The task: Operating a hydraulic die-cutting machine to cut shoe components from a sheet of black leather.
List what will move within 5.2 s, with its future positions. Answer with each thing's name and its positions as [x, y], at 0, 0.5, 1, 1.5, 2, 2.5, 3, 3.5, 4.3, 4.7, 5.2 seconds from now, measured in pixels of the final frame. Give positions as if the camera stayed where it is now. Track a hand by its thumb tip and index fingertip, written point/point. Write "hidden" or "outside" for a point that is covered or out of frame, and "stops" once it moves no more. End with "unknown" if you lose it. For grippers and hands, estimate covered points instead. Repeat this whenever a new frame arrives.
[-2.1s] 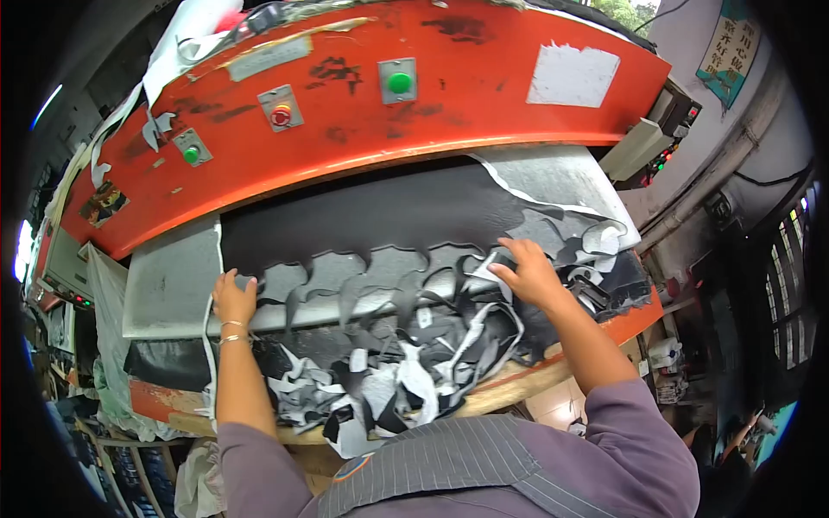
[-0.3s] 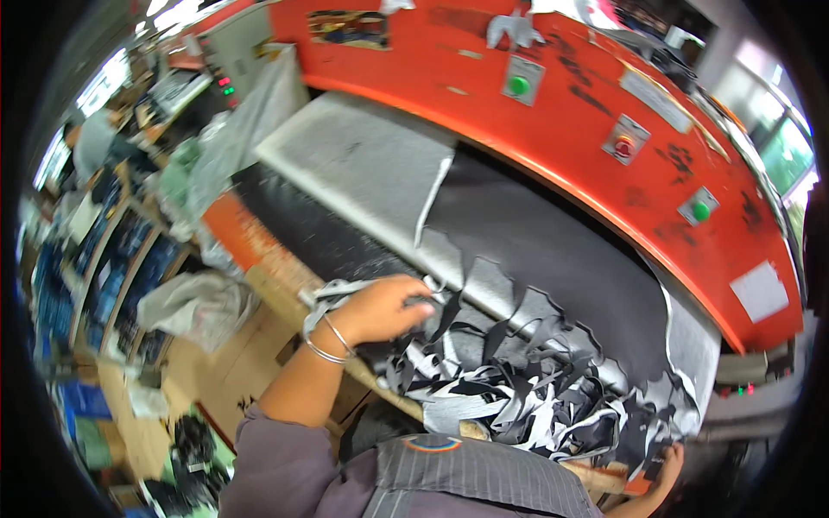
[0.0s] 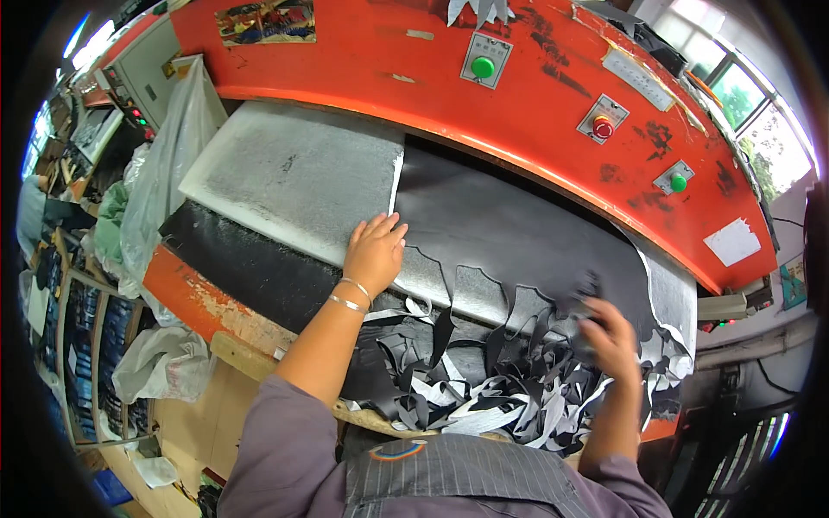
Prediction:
metal cutting die: [586, 311] [425, 210] [428, 215] [419, 220] [420, 216] [422, 212] [423, 208] [428, 249] [486, 230] [490, 245] [486, 238]
sliding press table with gray cutting board: [440, 291] [440, 291] [440, 291] [440, 291] [440, 291] [441, 256] [446, 291] stops
cut leather shoe piece: hidden hidden hidden hidden hidden hidden hidden [384, 320] [381, 292] stops
left hand: [403, 245]/[403, 229] [389, 247]/[378, 203] [389, 248]/[383, 211] [382, 229]/[380, 202] [456, 271]/[439, 272] [404, 391]/[390, 389] [382, 320]/[392, 303] [359, 325]/[358, 299] [444, 285]/[446, 261] [449, 229]/[444, 219] [427, 385]/[408, 365]
right hand: [583, 328]/[584, 309] [429, 250]/[432, 209] [438, 261]/[460, 212] [515, 264]/[554, 219] [659, 321]/[686, 307] [422, 420]/[433, 403] [416, 245]/[429, 205] [427, 291]/[431, 265] [492, 280]/[520, 236] [620, 255]/[656, 233] [483, 402]/[503, 360]

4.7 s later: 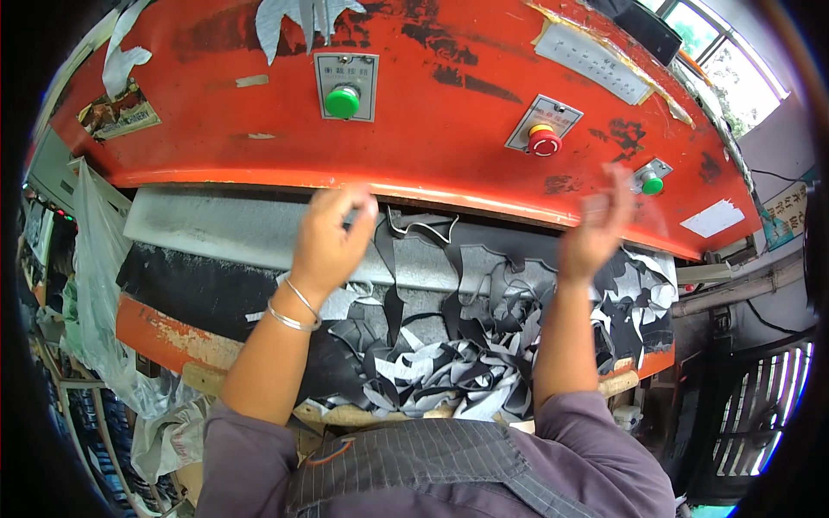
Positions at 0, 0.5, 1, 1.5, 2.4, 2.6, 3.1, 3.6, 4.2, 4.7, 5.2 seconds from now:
metal cutting die: [422, 223] [418, 216] [413, 209] [410, 203] [480, 204] [477, 205] [483, 202] [496, 220] [496, 220] [496, 220] [480, 217]
sliding press table with gray cutting board: [408, 282] [408, 282] [417, 271] [419, 273] [419, 273] [419, 273] [419, 273] [419, 273] [417, 242] [402, 267] [432, 280]
left hand: [374, 217]/[367, 207] [393, 382]/[371, 364] [394, 407]/[370, 396] [309, 294]/[293, 256] [377, 278]/[368, 248] [446, 274]/[442, 248] [458, 272]/[452, 244] [378, 113]/[362, 130] [382, 398]/[382, 373] [373, 412]/[377, 382] [432, 279]/[431, 222]
right hand: [571, 202]/[608, 170] [459, 385]/[468, 338] [408, 413]/[417, 396] [413, 236]/[421, 203] [480, 238]/[481, 204] [484, 249]/[497, 201] [494, 253]/[512, 203] [689, 167]/[707, 167] [408, 393]/[412, 372] [442, 323]/[451, 285] [475, 271]/[479, 246]

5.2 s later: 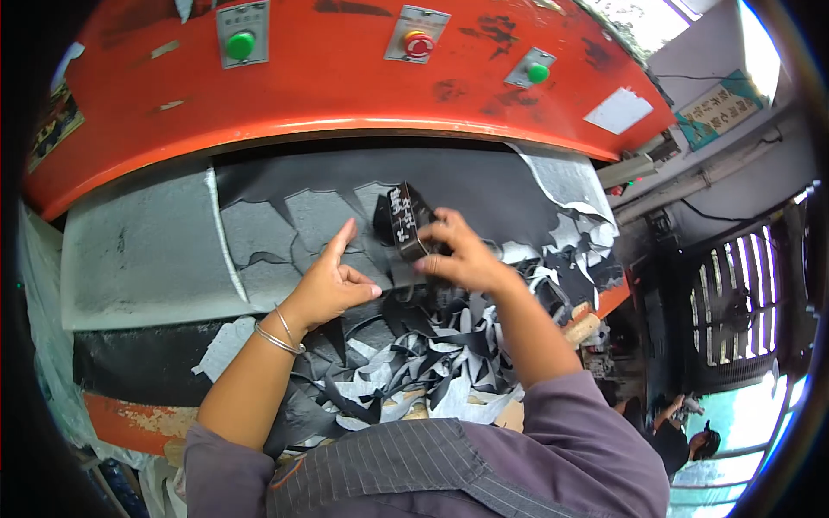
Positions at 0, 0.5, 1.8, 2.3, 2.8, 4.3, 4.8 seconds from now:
metal cutting die: [411, 223] [486, 202] [495, 222] [498, 225] hidden [547, 230] [549, 205]
cut leather shoe piece: [385, 220] [416, 217] [194, 368] [219, 362] hidden hidden hidden
left hand: [375, 293]/[356, 232] [406, 224]/[383, 242] [205, 386]/[190, 394] [193, 365]/[170, 365] [198, 262]/[198, 290] [463, 258]/[445, 227] [495, 263]/[485, 242]
right hand: [416, 272]/[413, 243] [463, 235]/[463, 202] [483, 250]/[481, 215] [488, 251]/[494, 207] [635, 182]/[655, 168] [493, 294]/[467, 248] [513, 240]/[515, 192]

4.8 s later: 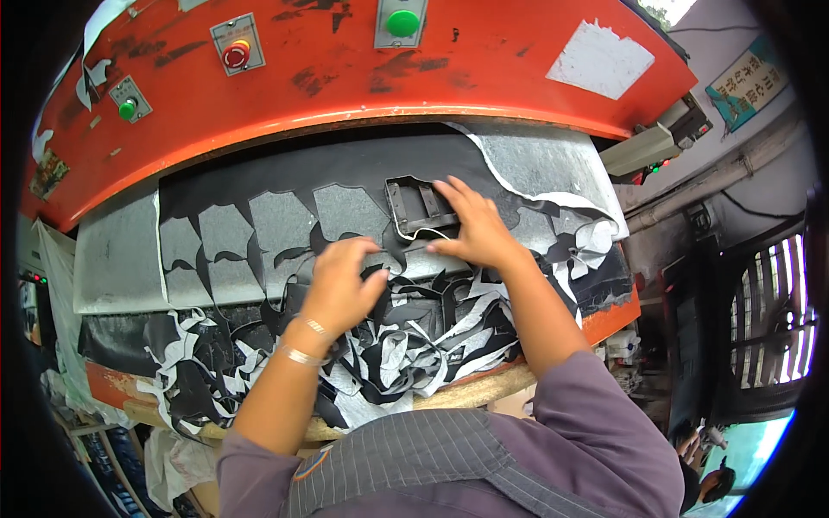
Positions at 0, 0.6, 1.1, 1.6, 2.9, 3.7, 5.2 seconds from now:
metal cutting die: [421, 207] [436, 215] hidden hidden [402, 246] [450, 191] hidden
sliding press table with gray cutting board: [356, 285] [356, 285] [356, 285] [350, 261] [438, 250] stops
left hand: [382, 277]/[372, 251] [411, 287]/[404, 256] [87, 223]/[100, 220] [395, 391]/[381, 377] [415, 257]/[412, 235] [418, 218]/[407, 170] [168, 302]/[146, 280]
right hand: [435, 248]/[441, 189] [458, 261]/[468, 205] [435, 187]/[483, 134] [450, 398]/[459, 367] [429, 281]/[423, 240] [482, 222]/[480, 186] [421, 331]/[449, 297]

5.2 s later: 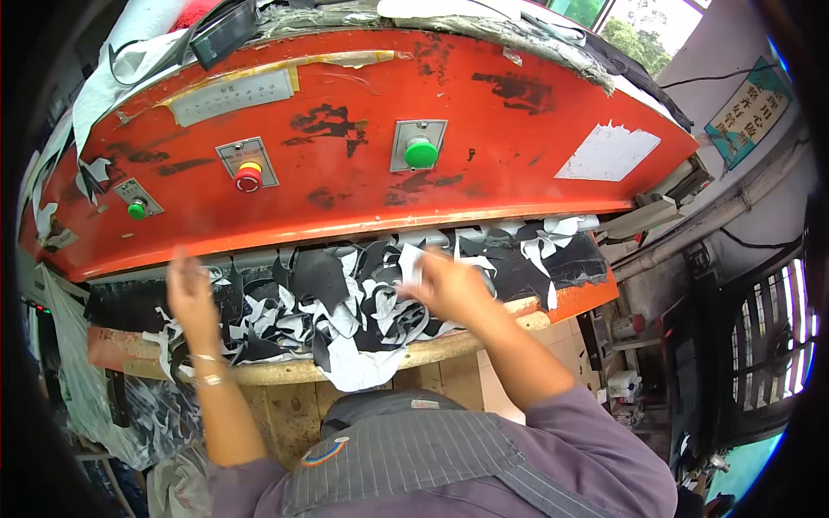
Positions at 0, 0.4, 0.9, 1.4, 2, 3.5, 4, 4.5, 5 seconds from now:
metal cutting die: hidden hidden [452, 195] [484, 210] [511, 236] [231, 211] [231, 211] [231, 211] [261, 263]
black leather sheet: [353, 184] [353, 184] [353, 184] [353, 184] [353, 184] [342, 179] [330, 179] [328, 204] [303, 197]
sliding press table with gray cutting board: [350, 253] [347, 251] [338, 286] stops
cut leather shoe piece: [317, 276] [324, 273] [411, 294] [467, 282] [428, 265] hidden hidden hidden hidden
cut leather shoe piece: [412, 263] [412, 263] [427, 266] [463, 287] [428, 265] hidden hidden hidden hidden
left hand: [198, 265]/[180, 246] [319, 278]/[282, 259] [385, 295]/[381, 287] [448, 303]/[447, 265] [423, 251]/[409, 246] [196, 247]/[192, 246] [182, 262]/[178, 261] [187, 302]/[186, 303] [240, 232]/[243, 226]
right hand: [405, 286]/[428, 263] [438, 357]/[442, 334] [432, 281]/[445, 258] [484, 214]/[470, 207] [514, 269]/[511, 246] [463, 193]/[492, 190] [483, 190]/[493, 191] [536, 222]/[546, 223] [288, 296]/[280, 262]

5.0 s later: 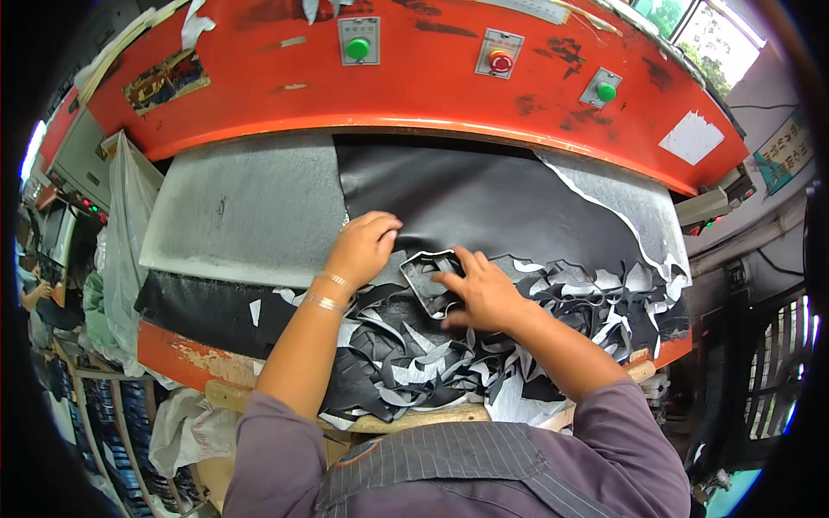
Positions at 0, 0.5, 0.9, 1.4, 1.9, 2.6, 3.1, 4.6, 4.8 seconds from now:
metal cutting die: [434, 282] [408, 228] [378, 229] [373, 228] [396, 273] [396, 273] [396, 273] [439, 224] [442, 225]
sliding press table with gray cutting board: [414, 287] [414, 287] [414, 287] [414, 287] [414, 287] [411, 263] [406, 288] stops
left hand: [392, 234]/[396, 225] [402, 302]/[401, 290] [363, 278]/[358, 250] [363, 283]/[354, 252] [359, 189]/[358, 193] [417, 416]/[420, 400] [397, 388]/[402, 373] [423, 289]/[419, 266] [421, 287]/[417, 263]
right hand: [449, 317]/[443, 277] [421, 261]/[428, 237] [418, 271]/[430, 215] [414, 274]/[424, 222] [683, 181]/[683, 174] [435, 413]/[436, 396] [398, 300]/[398, 241] [468, 266]/[479, 217] [467, 266]/[481, 216]

